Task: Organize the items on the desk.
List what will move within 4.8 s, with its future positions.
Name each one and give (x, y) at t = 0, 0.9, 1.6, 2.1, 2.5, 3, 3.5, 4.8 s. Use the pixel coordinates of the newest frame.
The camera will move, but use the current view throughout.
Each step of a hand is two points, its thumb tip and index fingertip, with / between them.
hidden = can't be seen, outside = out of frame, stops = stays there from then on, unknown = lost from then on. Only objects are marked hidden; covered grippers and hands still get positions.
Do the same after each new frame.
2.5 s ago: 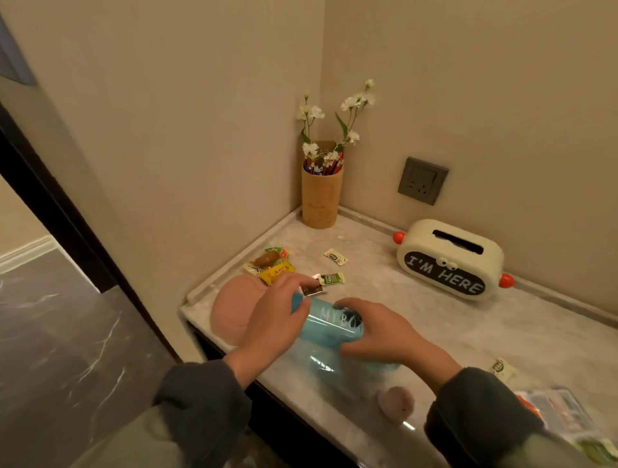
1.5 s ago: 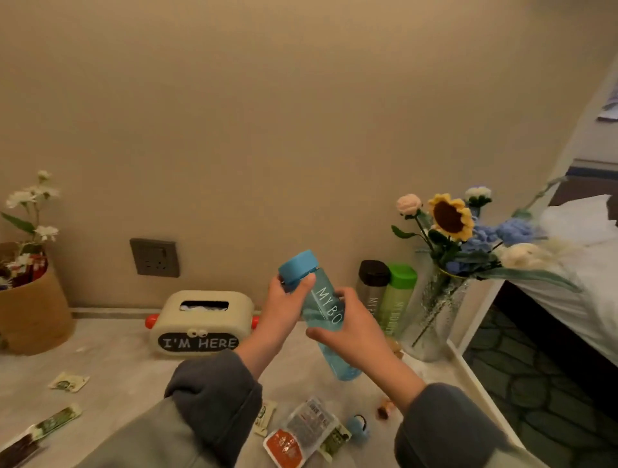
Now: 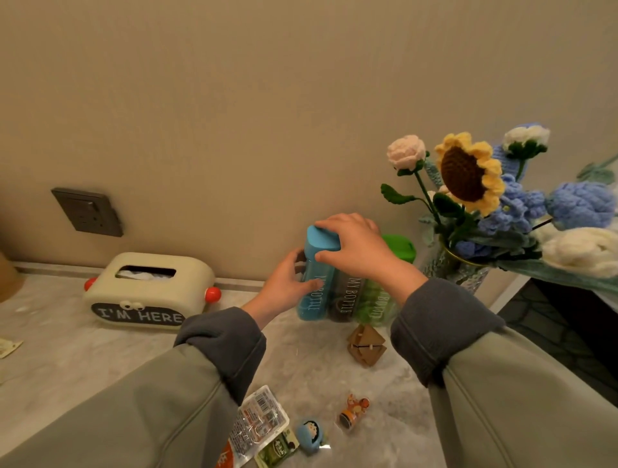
pink bear toy: hidden outside outside outside outside (145, 359) (102, 287) (188, 304)
cream "I'M HERE" tissue box: (150, 291) (150, 291) (150, 291) (150, 291) (150, 291) (150, 291) (159, 289) (239, 296)
left hand: (324, 281)/(312, 251) (307, 322)/(299, 294) outside outside outside (143, 420)/(133, 386) (94, 307)/(92, 286) (193, 324)/(195, 299)
right hand: (314, 252)/(314, 217) (317, 311)/(318, 265) outside outside outside (93, 354)/(105, 329) (137, 303)/(137, 276) (236, 310)/(232, 280)

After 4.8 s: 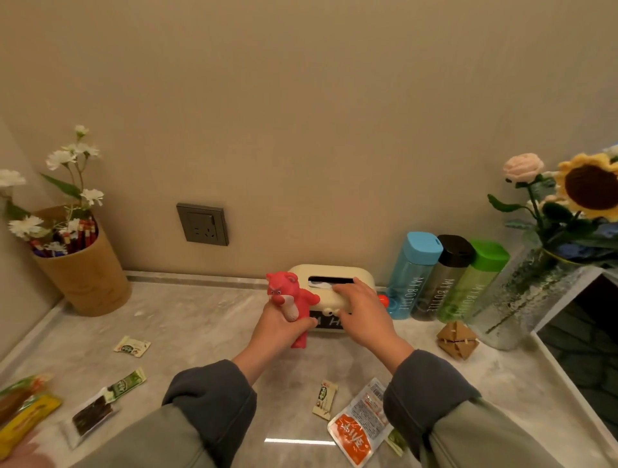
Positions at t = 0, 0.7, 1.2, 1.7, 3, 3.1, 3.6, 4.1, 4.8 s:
pink bear toy: (292, 305) (211, 313) (154, 291) (151, 291) (143, 287) stops
small pale pink figurine: outside outside outside outside outside outside outside outside (163, 385)
spiky wooden burr puzzle: outside outside outside outside outside outside outside outside (228, 402)
left hand: (317, 321)/(310, 300) (230, 333)/(212, 305) (143, 313)/(137, 288) (134, 305)/(134, 294) (229, 414)/(237, 388) (234, 440)/(239, 410) outside outside (161, 386)/(155, 371)
right hand: (344, 309)/(334, 282) (186, 321)/(194, 285) (131, 289)/(146, 263) (142, 290)/(149, 268) (282, 387)/(275, 368) (281, 418)/(273, 399) outside outside (206, 408)/(206, 385)

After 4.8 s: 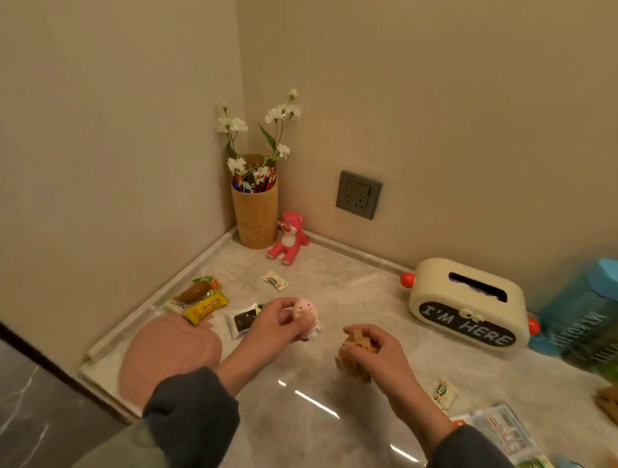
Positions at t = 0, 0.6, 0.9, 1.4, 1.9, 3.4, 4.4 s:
small pale pink figurine: (306, 317) (315, 247) stops
spiky wooden burr puzzle: (356, 355) (342, 266) (344, 255) (342, 257) stops
faceted wooden puzzle: (608, 402) (608, 402) (608, 402) (608, 402) (608, 402) outside (591, 383)
small orange figurine: outside outside outside outside outside outside (590, 434)
left hand: (310, 317)/(305, 304) (318, 249)/(321, 234) (316, 246)/(321, 230) (319, 245)/(315, 222) (316, 271)/(312, 249) outside/(616, 437) (571, 401)/(579, 423)
right hand: (342, 351)/(344, 332) (322, 265)/(331, 253) (329, 252)/(335, 243) (324, 253)/(346, 240) (331, 286)/(363, 260) outside outside

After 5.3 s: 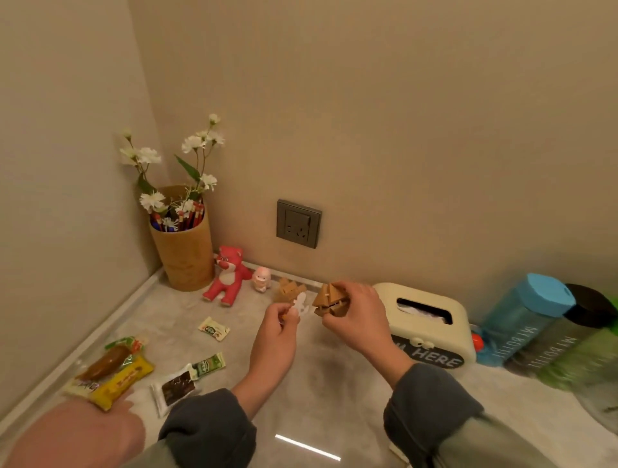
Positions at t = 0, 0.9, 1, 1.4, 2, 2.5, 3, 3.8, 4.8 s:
small orange figurine: (299, 306) (322, 287) (331, 288) (382, 298) (399, 280) stops
left hand: (293, 307)/(295, 305) (328, 301)/(324, 294) (336, 301)/(339, 292) (385, 310)/(378, 287) (385, 287)/(395, 270) (384, 289)/(391, 268) (396, 318)/(399, 290) outside outside
right hand: (324, 313)/(331, 283) (336, 282)/(326, 283) (337, 285)/(332, 287) (388, 299)/(386, 296) (407, 279)/(401, 272) (405, 287)/(407, 276) (447, 335)/(449, 319) outside outside

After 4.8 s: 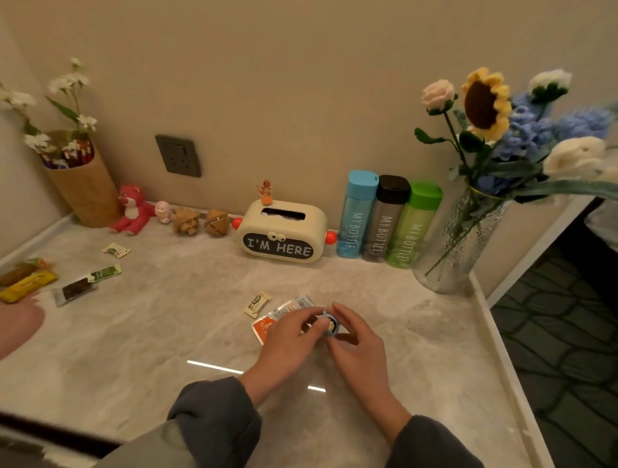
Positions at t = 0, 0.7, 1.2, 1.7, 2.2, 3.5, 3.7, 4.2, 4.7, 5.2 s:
small blue figurine: (328, 324) (295, 207) (300, 192) (300, 198) stops
orange and silver snack packet: (283, 317) (283, 317) (283, 317) (283, 317) (283, 317) (282, 325) (276, 315) (152, 287) outside (12, 318)
small cream candy packet: (257, 304) (257, 304) (257, 304) (257, 304) (257, 304) (262, 300) (253, 299) (95, 272) outside outside
pink strawberry-shaped plate: (16, 325) (16, 325) (16, 325) (16, 325) (16, 325) (16, 325) (16, 325) (16, 325) (16, 325) (0, 349)
left hand: (326, 317)/(329, 309) (299, 213)/(295, 201) (280, 198)/(279, 185) (279, 202)/(282, 192) (280, 200)/(283, 192) (261, 300)/(258, 289) (259, 301)/(253, 289) (98, 272)/(106, 268) outside outside
right hand: (325, 330)/(331, 301) (298, 203)/(300, 195) (298, 190)/(299, 185) (298, 196)/(301, 189) (299, 197)/(301, 191) (280, 331)/(275, 300) (273, 319)/(278, 304) (147, 277)/(148, 268) outside (9, 308)/(6, 311)

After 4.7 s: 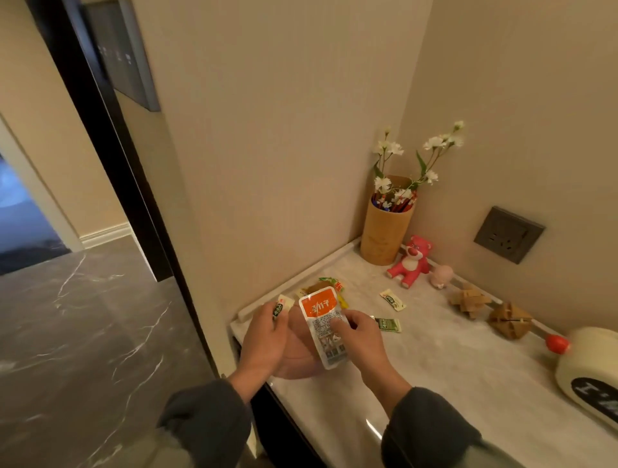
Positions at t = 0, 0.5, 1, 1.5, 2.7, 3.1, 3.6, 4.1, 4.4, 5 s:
orange and silver snack packet: (324, 327) (320, 339) (363, 354) (472, 404) (499, 423) stops
small cream candy packet: (281, 308) (282, 325) (312, 352) (419, 388) (452, 422) stops
pink strawberry-shaped plate: (297, 347) (295, 353) (332, 395) outside (491, 442) stops
yellow snack packet: (342, 300) (342, 300) (342, 300) (342, 300) (342, 300) (336, 308) (339, 309) (355, 322) (365, 334) (478, 413)
dark snack in clear wrapper: (363, 330) (363, 330) (363, 330) (363, 330) hidden (362, 330) (361, 333) (364, 356) (375, 365) (517, 454)
left hand: (283, 307)/(283, 301) (284, 323)/(277, 309) (315, 351)/(320, 353) (428, 395)/(437, 399) (387, 325)/(395, 305) (350, 315)/(338, 292) (338, 316)/(343, 293) (358, 325)/(362, 310) (367, 337)/(369, 320) (482, 417)/(495, 398)
right hand: (334, 318)/(329, 315) (327, 332)/(322, 331) (364, 354)/(355, 352) (478, 402)/(457, 388) (417, 337)/(420, 318) (351, 335)/(356, 314) (358, 333)/(357, 337) (367, 357)/(363, 341) (370, 368)/(373, 363) (506, 450)/(515, 433)

